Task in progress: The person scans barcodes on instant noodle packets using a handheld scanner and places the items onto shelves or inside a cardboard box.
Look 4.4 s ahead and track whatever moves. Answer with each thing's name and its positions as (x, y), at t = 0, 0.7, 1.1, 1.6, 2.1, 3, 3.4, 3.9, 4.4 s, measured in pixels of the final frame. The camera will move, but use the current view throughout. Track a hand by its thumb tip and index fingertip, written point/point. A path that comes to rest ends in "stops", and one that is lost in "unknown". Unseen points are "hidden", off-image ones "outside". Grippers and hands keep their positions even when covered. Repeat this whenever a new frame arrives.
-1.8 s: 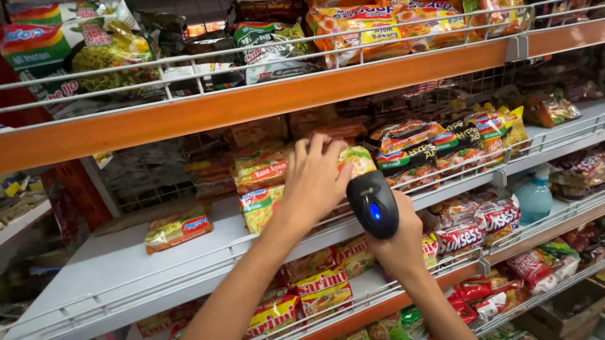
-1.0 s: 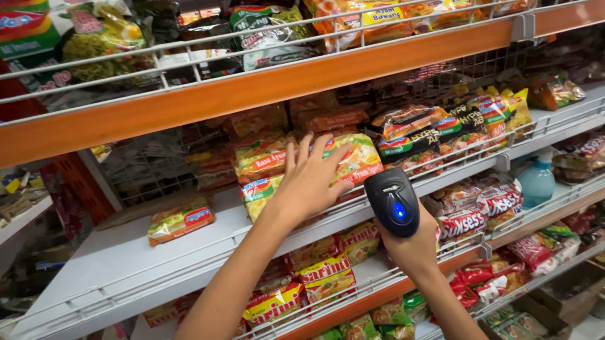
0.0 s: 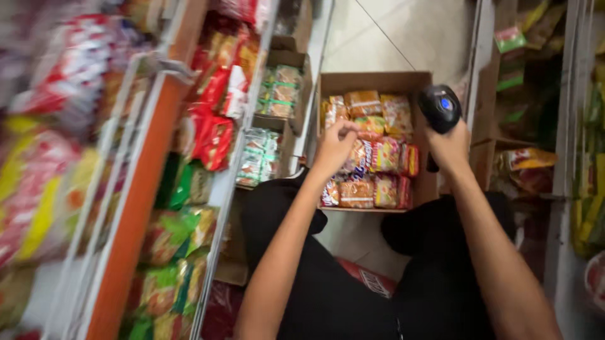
black handheld barcode scanner: (440, 109) (419, 131) (407, 153) (419, 124) (399, 170) (416, 175) (420, 188) (407, 176) (367, 144)
orange Indomie noodle packet: (370, 126) (366, 135) (360, 143) (376, 124) (319, 171) (375, 189) (390, 203) (363, 205) (296, 205)
left hand: (355, 134)/(357, 132) (371, 145)/(372, 134) (367, 153)/(377, 137) (385, 141)/(376, 109) (293, 163)/(325, 151) (376, 220)/(357, 168) (388, 237)/(378, 181) (349, 224)/(323, 186) (294, 272)/(220, 214)
right hand: (426, 126)/(431, 116) (427, 149)/(425, 134) (418, 165)/(417, 149) (418, 138)/(419, 127) (394, 191)/(394, 172) (403, 177)/(398, 174) (408, 197)/(398, 192) (393, 194)/(384, 178) (341, 174)/(335, 156)

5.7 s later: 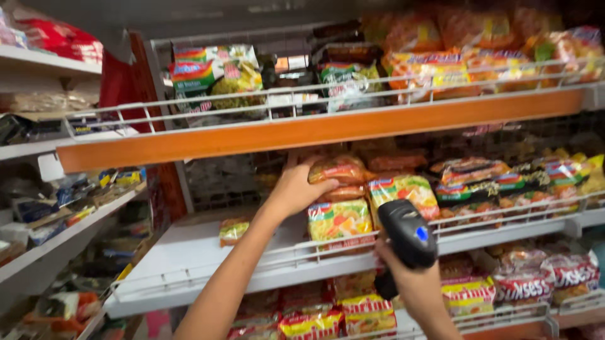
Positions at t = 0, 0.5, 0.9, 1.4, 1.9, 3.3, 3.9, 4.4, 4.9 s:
black handheld barcode scanner: (406, 235) (388, 243) (424, 253) outside outside outside outside outside outside
orange Indomie noodle packet: (338, 171) (343, 162) (342, 155) stops
left hand: (335, 183)/(322, 155) (340, 173)/(324, 146) (358, 200)/(342, 170) outside outside outside outside outside outside
right hand: (379, 248)/(384, 240) (363, 257)/(367, 251) (395, 264)/(400, 259) outside outside outside outside outside outside

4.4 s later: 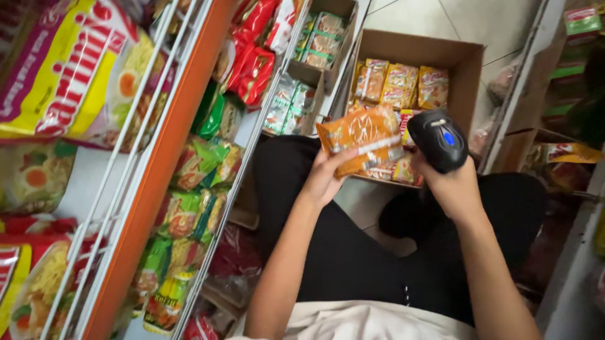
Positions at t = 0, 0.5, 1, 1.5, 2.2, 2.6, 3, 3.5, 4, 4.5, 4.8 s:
black handheld barcode scanner: (438, 142) (397, 206) (440, 201) (420, 167) (268, 215) hidden hidden hidden hidden hidden (406, 62)
orange Indomie noodle packet: (361, 141) (352, 130) (400, 194) (402, 206) outside hidden hidden hidden hidden hidden hidden
left hand: (352, 153)/(350, 131) (344, 144)/(342, 126) (399, 224)/(385, 189) (372, 196)/(371, 169) outside unknown
right hand: (412, 164)/(416, 151) (386, 222)/(392, 200) (421, 207)/(412, 187) (439, 188)/(399, 176) (205, 273)/(215, 227) unknown

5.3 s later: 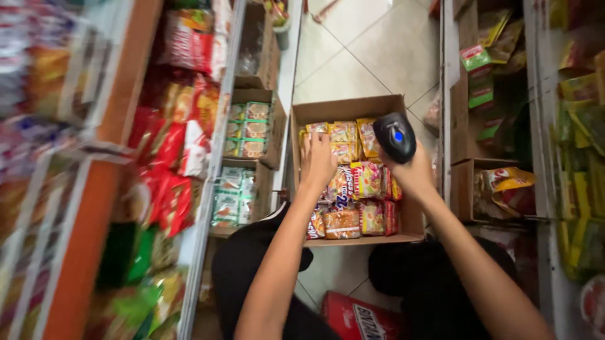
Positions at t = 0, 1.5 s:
black handheld barcode scanner: (394, 138) (404, 180)
orange Indomie noodle packet: (315, 144) (367, 214)
left hand: (330, 155)/(327, 139) (361, 246)/(355, 192)
right hand: (380, 157)/(391, 140) (386, 203)/(388, 185)

